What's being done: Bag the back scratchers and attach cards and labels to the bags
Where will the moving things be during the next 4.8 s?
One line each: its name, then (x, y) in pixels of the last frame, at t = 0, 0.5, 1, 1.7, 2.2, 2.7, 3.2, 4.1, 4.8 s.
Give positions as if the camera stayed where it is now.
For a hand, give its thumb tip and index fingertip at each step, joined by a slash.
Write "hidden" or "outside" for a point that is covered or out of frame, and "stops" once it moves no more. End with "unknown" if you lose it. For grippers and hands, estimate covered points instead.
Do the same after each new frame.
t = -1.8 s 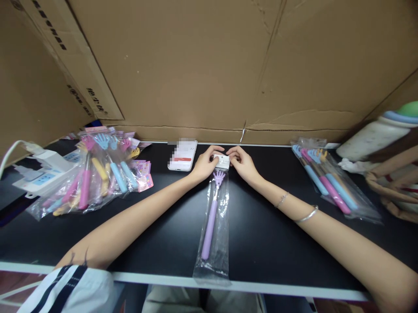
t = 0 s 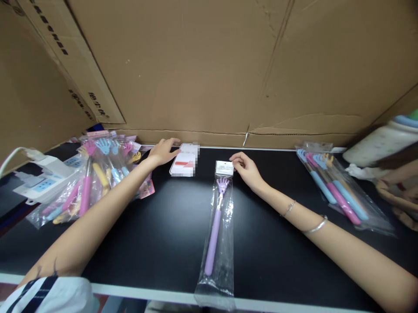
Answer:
bagged purple back scratcher: (216, 228) (217, 226) (226, 226) (226, 226) (225, 226) (225, 227) (227, 227) (229, 224) (229, 217)
left hand: (180, 150)/(180, 142) (221, 169)/(222, 163) (221, 166)/(223, 162) (221, 164)/(223, 162) (221, 164)/(222, 163) (222, 164)/(222, 164) (221, 158)/(224, 155) (228, 166)/(235, 157) (227, 167)/(226, 148)

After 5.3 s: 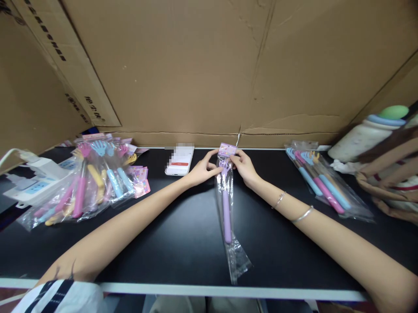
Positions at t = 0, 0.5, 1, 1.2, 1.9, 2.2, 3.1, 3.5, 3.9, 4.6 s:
bagged purple back scratcher: (227, 207) (218, 202) (228, 206) (224, 206) (221, 208) (220, 206) (224, 208) stops
left hand: (223, 169)/(221, 151) (221, 165)/(221, 151) (221, 165)/(219, 153) (221, 164)/(219, 153) (218, 168)/(214, 157) (217, 168)/(212, 152) (218, 169)/(217, 162) (218, 167)/(215, 163) (217, 168)/(216, 164) (212, 164)/(214, 162)
right hand: (229, 155)/(228, 154) (224, 159)/(226, 154) (225, 157)/(227, 156) (224, 158)/(227, 156) (225, 162)/(228, 158) (224, 163)/(229, 157) (226, 163)/(222, 162) (226, 164)/(221, 164) stops

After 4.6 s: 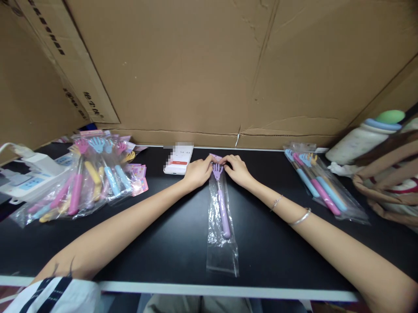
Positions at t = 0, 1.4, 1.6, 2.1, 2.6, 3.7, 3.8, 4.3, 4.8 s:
bagged purple back scratcher: (222, 210) (221, 210) (221, 210) (220, 210) (220, 211) (216, 210) (216, 210) (216, 205) (126, 157)
left hand: (211, 163)/(214, 161) (211, 164)/(214, 161) (211, 164)/(213, 162) (211, 164)/(213, 161) (211, 164)/(214, 162) (219, 170)/(216, 164) (217, 169)/(217, 163) (214, 152)/(215, 144) (111, 119)/(105, 106)
right hand: (225, 166)/(219, 165) (226, 168)/(219, 166) (227, 168)/(219, 166) (227, 168)/(219, 166) (227, 168)/(219, 166) (227, 167)/(221, 162) (227, 166)/(222, 161) (231, 162)/(228, 157) (229, 165)/(224, 163)

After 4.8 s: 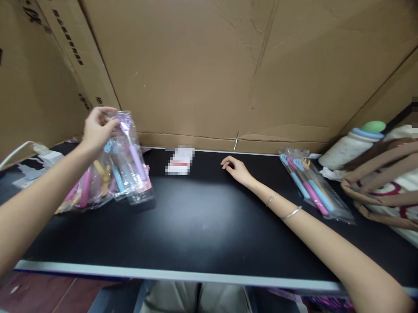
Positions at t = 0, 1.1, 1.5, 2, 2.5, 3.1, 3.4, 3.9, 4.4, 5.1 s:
bagged purple back scratcher: (134, 156) (121, 174) stops
bagged blue back scratcher: (295, 177) (295, 177) (295, 177) (295, 177) (298, 181) (280, 183) (279, 183) (280, 184) (280, 184) (234, 202)
bagged pink back scratcher: (310, 188) (310, 188) (310, 188) (310, 188) (314, 194) (293, 187) (293, 188) (299, 187) stops
bagged blue back scratcher: (314, 184) (314, 184) (314, 184) (314, 184) (309, 183) (303, 182) (301, 181) (307, 184) stops
left hand: (122, 122)/(117, 111) (181, 157)/(182, 154) (215, 182)/(219, 179) stops
right hand: (227, 167)/(222, 165) (224, 169)/(218, 171) (223, 169)/(218, 171) (235, 170)/(230, 171) (284, 172)/(285, 167) (271, 170)/(266, 168) (274, 172)/(275, 172) (272, 171)/(271, 170) (269, 178)/(275, 178) (234, 188)/(230, 188)

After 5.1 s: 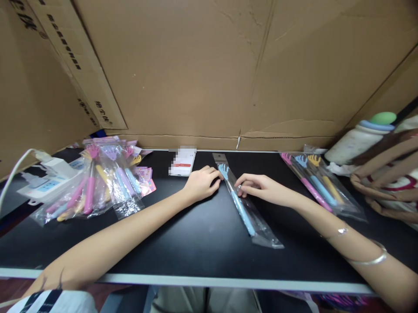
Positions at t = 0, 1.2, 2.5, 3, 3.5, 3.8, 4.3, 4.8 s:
bagged blue back scratcher: (240, 203) (232, 201) (229, 216) (227, 213) stops
small pink and white label card: hidden hidden (145, 173) (145, 172) (144, 172) (149, 163) (213, 159) (230, 158)
left hand: (219, 180)/(221, 180) (226, 189)/(236, 178) (227, 193)/(229, 188) (165, 170)/(168, 162) (149, 177)/(150, 168) (153, 159)/(152, 157) (215, 156)/(215, 152) (216, 167)/(216, 165)
right hand: (240, 189)/(236, 188) (238, 185)/(234, 179) (240, 186)/(236, 182) (240, 186)/(235, 182) (241, 184)/(237, 182) (242, 184)/(238, 184) (224, 158)/(221, 157) (232, 159)/(235, 159)

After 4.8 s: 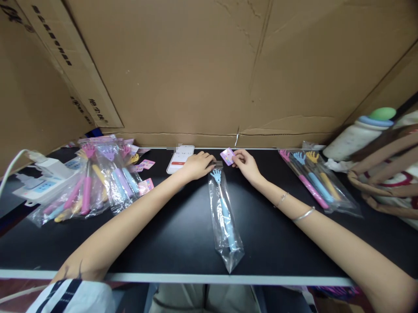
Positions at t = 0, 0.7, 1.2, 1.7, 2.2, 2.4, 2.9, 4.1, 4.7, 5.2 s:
bagged blue back scratcher: (225, 211) (228, 223) stops
small pink and white label card: (228, 156) (226, 158) (227, 159) (224, 161) (223, 163) (224, 164) (223, 165) (219, 152) (219, 158) (218, 161)
left hand: (214, 165)/(214, 163) (213, 158)/(217, 159) (216, 160)/(218, 158) (216, 161)/(216, 155) (217, 161)/(218, 155) (217, 162)/(217, 154) (218, 161)/(218, 155) (214, 159)/(216, 154) (215, 160)/(218, 154) (212, 155)/(217, 152)
right hand: (231, 157)/(234, 157) (230, 157)/(232, 157) (231, 155)/(234, 156) (228, 159)/(230, 156) (226, 161)/(226, 159) (231, 157)/(225, 159) (224, 164)/(223, 160) (223, 149)/(224, 153) (222, 154)/(220, 156) (221, 158)/(216, 155)

